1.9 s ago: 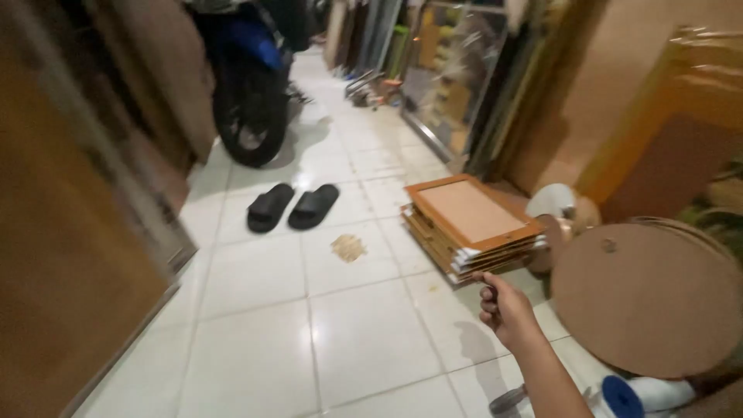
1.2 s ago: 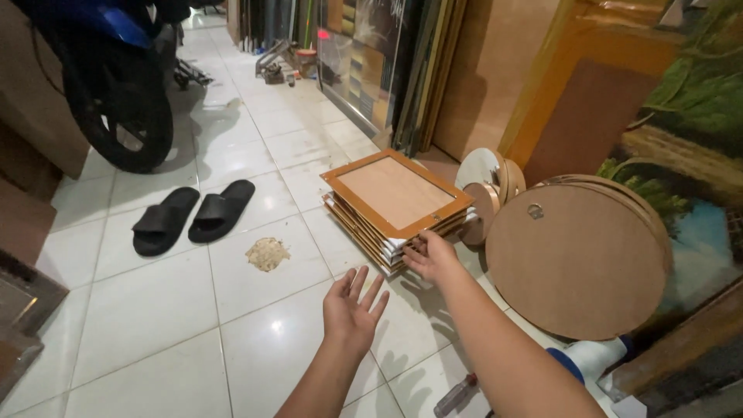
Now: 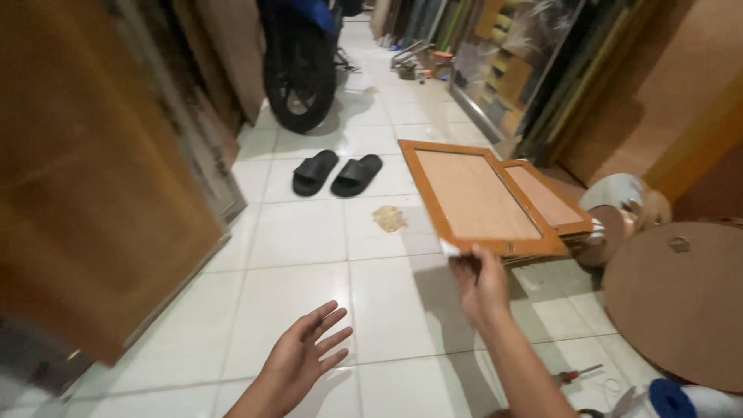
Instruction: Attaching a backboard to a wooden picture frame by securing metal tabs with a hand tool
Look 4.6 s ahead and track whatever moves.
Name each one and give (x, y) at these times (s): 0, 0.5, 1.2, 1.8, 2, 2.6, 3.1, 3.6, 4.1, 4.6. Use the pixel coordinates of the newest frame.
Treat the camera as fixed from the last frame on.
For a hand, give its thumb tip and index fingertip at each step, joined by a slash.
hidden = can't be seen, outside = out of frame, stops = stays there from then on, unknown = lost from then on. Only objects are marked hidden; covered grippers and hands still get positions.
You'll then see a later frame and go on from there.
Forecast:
brown wooden picture frame with backboard: (477, 196) (371, 286) (362, 310) (358, 308) (356, 309) (347, 306) stops
screwdriver with grey and red handle: (565, 377) (565, 377) (565, 377) (565, 377) (565, 377) (571, 369) (576, 362) (431, 289) (401, 309) (382, 314)
left hand: (318, 315)/(336, 305) (334, 358)/(332, 338) (313, 370)/(318, 348) (308, 367)/(301, 354) (304, 372)/(296, 357) (346, 370)/(348, 329) (337, 390)/(345, 367) (341, 397)/(346, 372) outside/(333, 394) (340, 417)/(352, 366)
right hand: (473, 248)/(476, 248) (366, 363)/(366, 362) (342, 381)/(338, 392) (336, 398)/(339, 399) (339, 399)/(342, 395) (498, 366)/(522, 368) (520, 373)/(535, 375) (427, 313)/(446, 291) (414, 341)/(415, 326) (398, 299)/(399, 290)

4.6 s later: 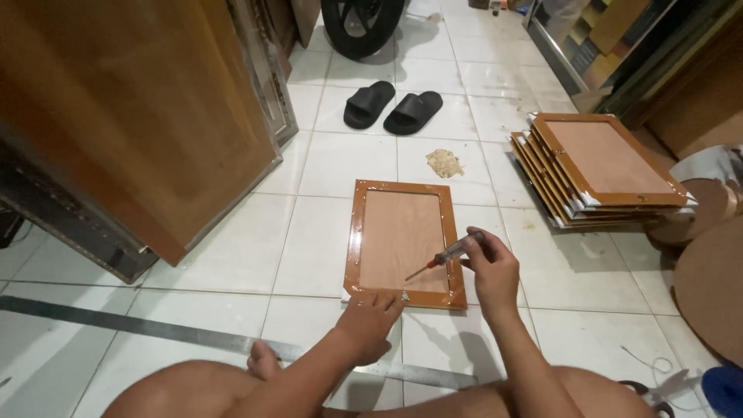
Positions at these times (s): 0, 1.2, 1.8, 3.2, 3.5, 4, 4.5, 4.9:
screwdriver with grey and red handle: (448, 254) (418, 269) (414, 269) (413, 275) stops
left hand: (387, 343)/(401, 300) (391, 347)/(404, 305) (393, 346)/(403, 305) (397, 357)/(404, 305) stops
right hand: (467, 242)/(466, 234) (422, 267)/(426, 242) (407, 269)/(418, 254) (429, 242)/(418, 253) (422, 245)/(418, 250) (429, 239)/(427, 259) (416, 248)/(401, 254) (424, 243)/(421, 248)

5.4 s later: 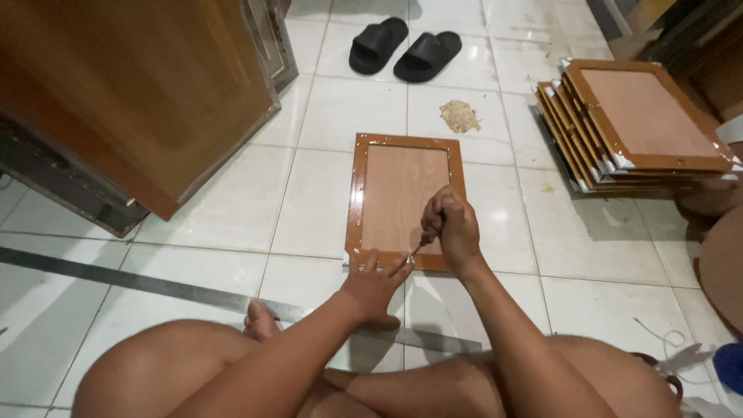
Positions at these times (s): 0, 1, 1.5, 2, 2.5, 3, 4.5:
right hand: (443, 193)/(434, 210) (429, 211)/(414, 215) (422, 214)/(415, 216) (414, 214)/(420, 213) (438, 207)/(433, 198) (433, 201)/(420, 194) (427, 220)/(422, 203)

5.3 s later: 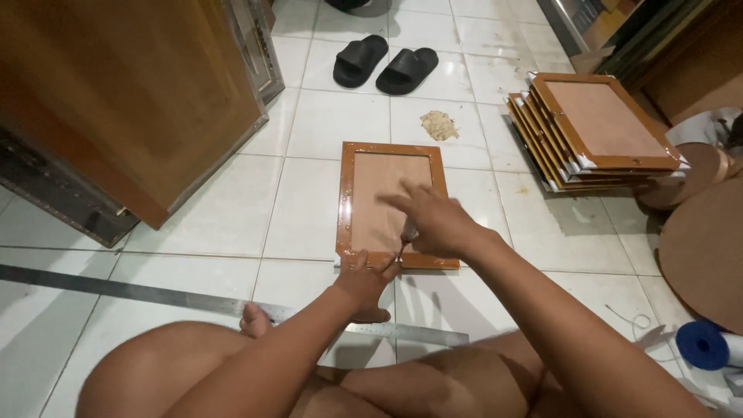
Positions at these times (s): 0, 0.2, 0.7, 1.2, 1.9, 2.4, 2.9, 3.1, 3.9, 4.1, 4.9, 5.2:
screwdriver with grey and red handle: (407, 236) (400, 251) (410, 241) (403, 248) (408, 239) (410, 242) (406, 242) (404, 250) (411, 238) (405, 249) (408, 238) (409, 243)
right hand: (412, 244)/(387, 205) (380, 230)/(410, 183) (417, 240)/(413, 234) (383, 230)/(405, 173) (412, 244)/(386, 218) (412, 234)/(432, 229) (405, 252)/(380, 192) (386, 230)/(416, 193) (421, 250)/(393, 201) (391, 227)/(422, 208) (401, 253)/(393, 179) (408, 239)/(429, 229)

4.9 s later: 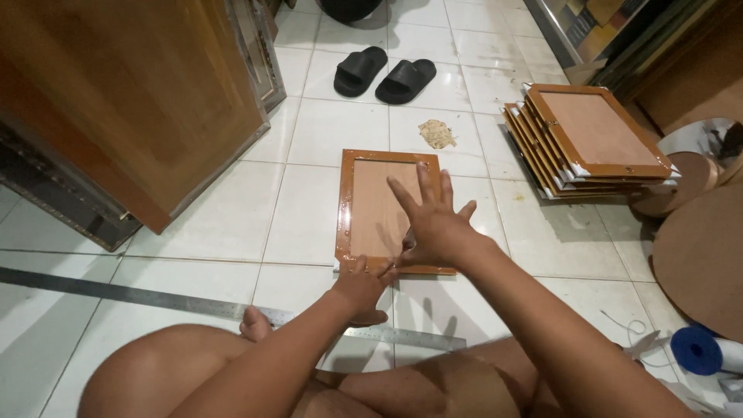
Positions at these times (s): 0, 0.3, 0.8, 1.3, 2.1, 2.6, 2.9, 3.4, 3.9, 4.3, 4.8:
right hand: (400, 257)/(393, 185) (407, 244)/(428, 234) (410, 247)/(389, 231) (403, 240)/(422, 234) (396, 228)/(422, 239) (402, 252)/(391, 250) (382, 238)/(400, 199) (413, 242)/(410, 239) (383, 223)/(405, 200) (408, 244)/(410, 226) (390, 240)/(404, 193)

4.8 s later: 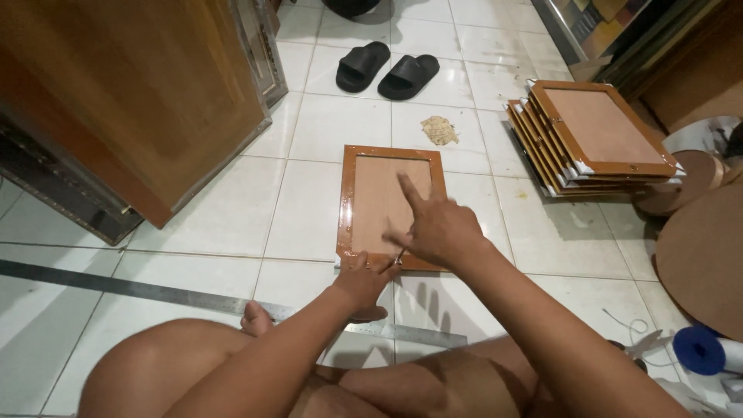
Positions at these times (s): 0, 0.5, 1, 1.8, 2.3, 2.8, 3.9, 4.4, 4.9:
screwdriver with grey and red handle: (403, 250) (411, 240) (403, 250) (413, 237) (414, 241) (405, 248) (416, 243) stops
right hand: (391, 235)/(406, 188) (423, 234)/(417, 223) (388, 236)/(415, 190) (403, 246)/(405, 188) (425, 234)/(425, 224) (392, 235)/(417, 194) (415, 215)/(437, 233) (416, 245)/(404, 228) (410, 223)/(432, 229)

